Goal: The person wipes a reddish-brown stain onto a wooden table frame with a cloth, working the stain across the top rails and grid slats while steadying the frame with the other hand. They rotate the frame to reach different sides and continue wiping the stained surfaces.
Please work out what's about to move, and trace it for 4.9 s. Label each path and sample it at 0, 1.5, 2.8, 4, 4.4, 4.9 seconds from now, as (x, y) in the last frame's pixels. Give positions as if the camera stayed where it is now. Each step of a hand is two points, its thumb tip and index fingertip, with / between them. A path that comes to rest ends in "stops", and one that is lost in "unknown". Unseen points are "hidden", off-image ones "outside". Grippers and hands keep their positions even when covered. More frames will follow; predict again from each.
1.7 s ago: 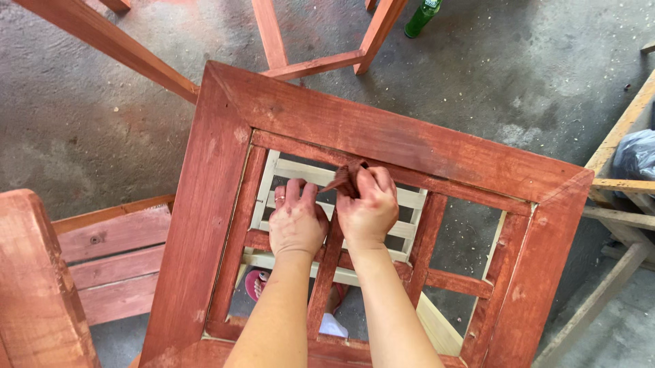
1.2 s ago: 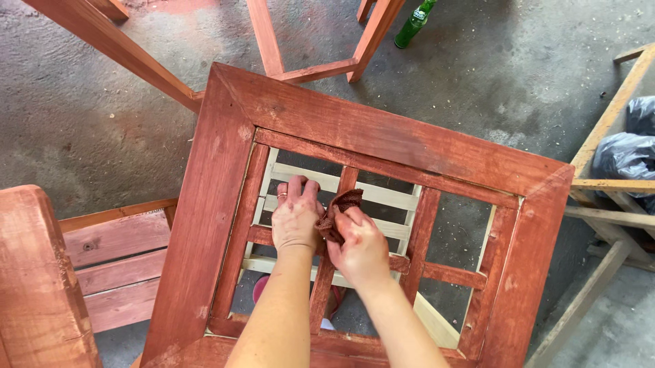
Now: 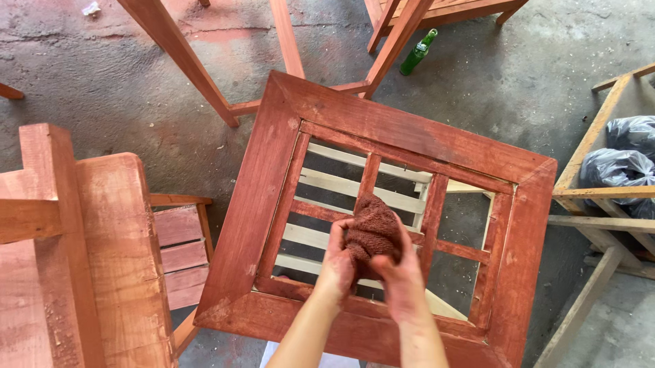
reddish-brown staining cloth: (372, 233) (299, 204) (346, 207) (426, 182) (397, 310) (360, 249)
left hand: (355, 240)/(358, 216) (281, 228)/(267, 213) (309, 232)/(301, 214) (369, 259)/(365, 239) (369, 252)/(365, 230) (328, 241)/(330, 224)
right hand: (381, 247)/(391, 217) (298, 224)/(305, 190) (350, 235)/(352, 194) (414, 202)/(434, 173) (398, 335)/(401, 291) (366, 275)/(368, 236)

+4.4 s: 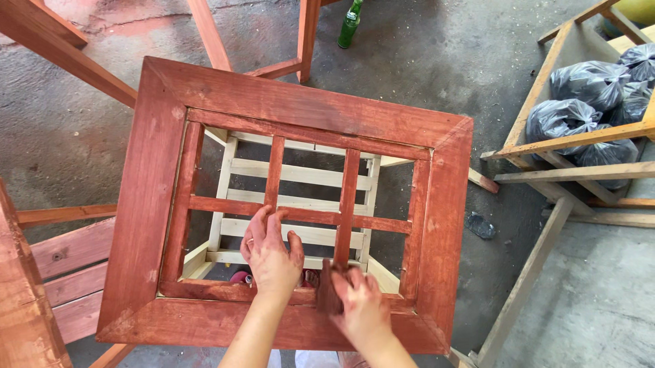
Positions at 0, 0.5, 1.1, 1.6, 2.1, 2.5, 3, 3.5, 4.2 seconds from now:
reddish-brown staining cloth: (331, 288) (276, 233) (399, 226) (418, 175) (404, 241) (422, 313) (431, 289) (447, 137) (447, 162)
left hand: (291, 234)/(283, 213) (239, 230)/(239, 212) (298, 237)/(299, 218) (309, 228)/(311, 211) (337, 235)/(340, 218) (342, 237)/(346, 225) (351, 221)/(357, 205) (351, 223)/(355, 207) (343, 249)/(348, 237)
right hand: (334, 314)/(333, 269) (286, 259)/(281, 218) (391, 245)/(409, 221) (409, 189)/(430, 161) (407, 268)/(413, 228) (418, 336)/(431, 300) (411, 298)/(431, 278) (428, 143)/(448, 126) (435, 169)/(456, 149)

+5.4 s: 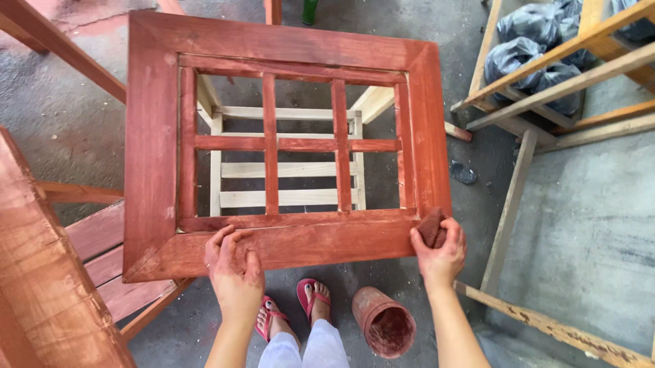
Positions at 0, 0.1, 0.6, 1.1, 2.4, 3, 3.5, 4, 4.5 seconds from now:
reddish-brown staining cloth: (432, 228) (405, 231) (159, 249) (146, 242) (227, 203) (144, 241) (205, 247) (117, 224) (135, 68)
left hand: (250, 255)/(247, 236) (234, 256)/(230, 238) (116, 268)/(102, 255) (149, 268)/(137, 252) (176, 274)/(125, 268) (180, 286)/(139, 282) (171, 274)/(134, 273) (114, 270)/(96, 254) (143, 204)/(114, 186)
right hand: (411, 230)/(440, 223) (387, 232)/(411, 224) (107, 246)/(101, 222) (149, 258)/(130, 239) (226, 217)/(225, 194) (160, 263)/(117, 242) (225, 264)/(184, 251) (131, 245)/(99, 226) (128, 87)/(117, 61)

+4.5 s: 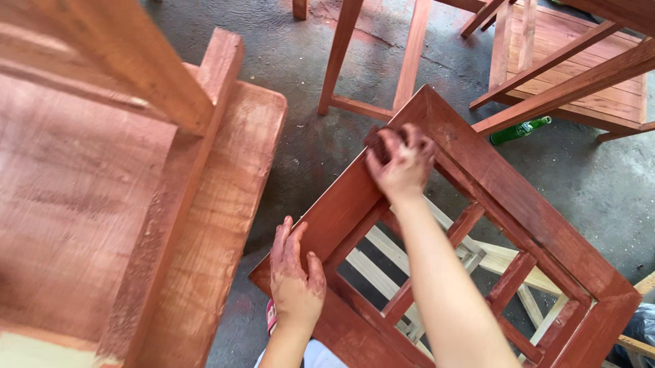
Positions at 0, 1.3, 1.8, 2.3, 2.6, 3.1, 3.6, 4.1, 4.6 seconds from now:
reddish-brown staining cloth: (387, 143) (283, 264) (398, 114) (459, 110) (539, 201) (646, 306) outside (417, 157) (455, 180)
left hand: (309, 255)/(303, 225) (261, 203)/(264, 176) (307, 198)/(312, 173) (366, 212)/(375, 190) (411, 219)/(420, 198) (460, 241)/(472, 223) (423, 224)/(433, 206) (382, 225)/(388, 204) (369, 221)/(373, 201)
right hand: (368, 149)/(381, 130) (250, 281)/(260, 259) (382, 122)/(399, 102) (442, 111)/(469, 95) (521, 202)/(546, 194) (632, 298)/outside (642, 366)/outside (403, 163)/(420, 147) (441, 175)/(460, 168)

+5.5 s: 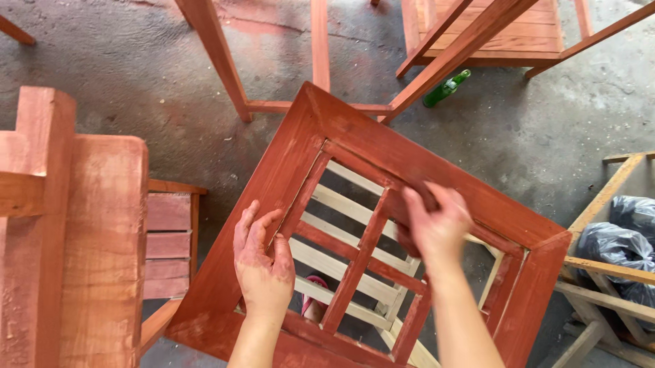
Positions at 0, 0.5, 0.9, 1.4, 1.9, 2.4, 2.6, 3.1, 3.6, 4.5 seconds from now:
reddish-brown staining cloth: (414, 217) (297, 201) (254, 289) (306, 223) (434, 311) (451, 240) (427, 300) (372, 350) (273, 308) outside
left hand: (278, 238)/(278, 213) (228, 253)/(224, 228) (211, 265)/(207, 239) (263, 282)/(264, 257) (298, 292)/(304, 271) (322, 300)/(329, 278) (325, 294)/(332, 273) (271, 287)/(275, 265) (246, 301)/(249, 279) outside/(405, 360)
right hand: (411, 195)/(425, 187) (288, 214)/(302, 195) (238, 311)/(249, 290) (297, 238)/(309, 220) (432, 312)/(448, 300) (438, 250)/(457, 234) (417, 311)/(434, 295) outside/(373, 345) (280, 326)/(263, 314) outside

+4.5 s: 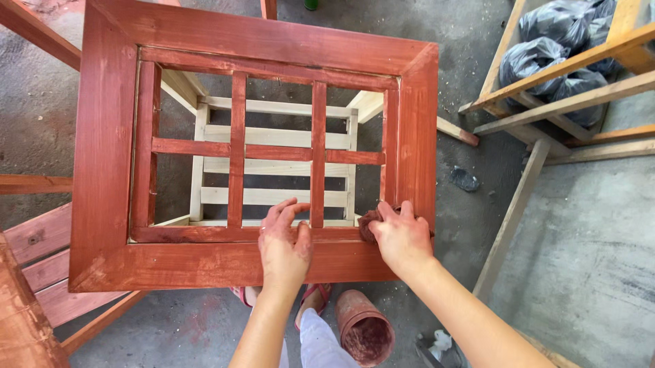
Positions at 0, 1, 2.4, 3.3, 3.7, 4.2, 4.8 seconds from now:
reddish-brown staining cloth: (374, 225) (401, 227) (417, 36) (406, 305) (426, 235) (140, 246) (239, 243)
left hand: (303, 225)/(305, 206) (328, 218)/(331, 202) (338, 149)/(344, 134) (325, 275)/(329, 257) (227, 305)/(229, 285) (85, 336)/(76, 312) (142, 308)/(133, 285)
right hand: (386, 236)/(378, 232) (388, 236)/(397, 218) (406, 40)/(422, 23) (398, 304)/(414, 292) (405, 229)/(439, 226) (110, 264)/(155, 221) (238, 256)/(242, 225)

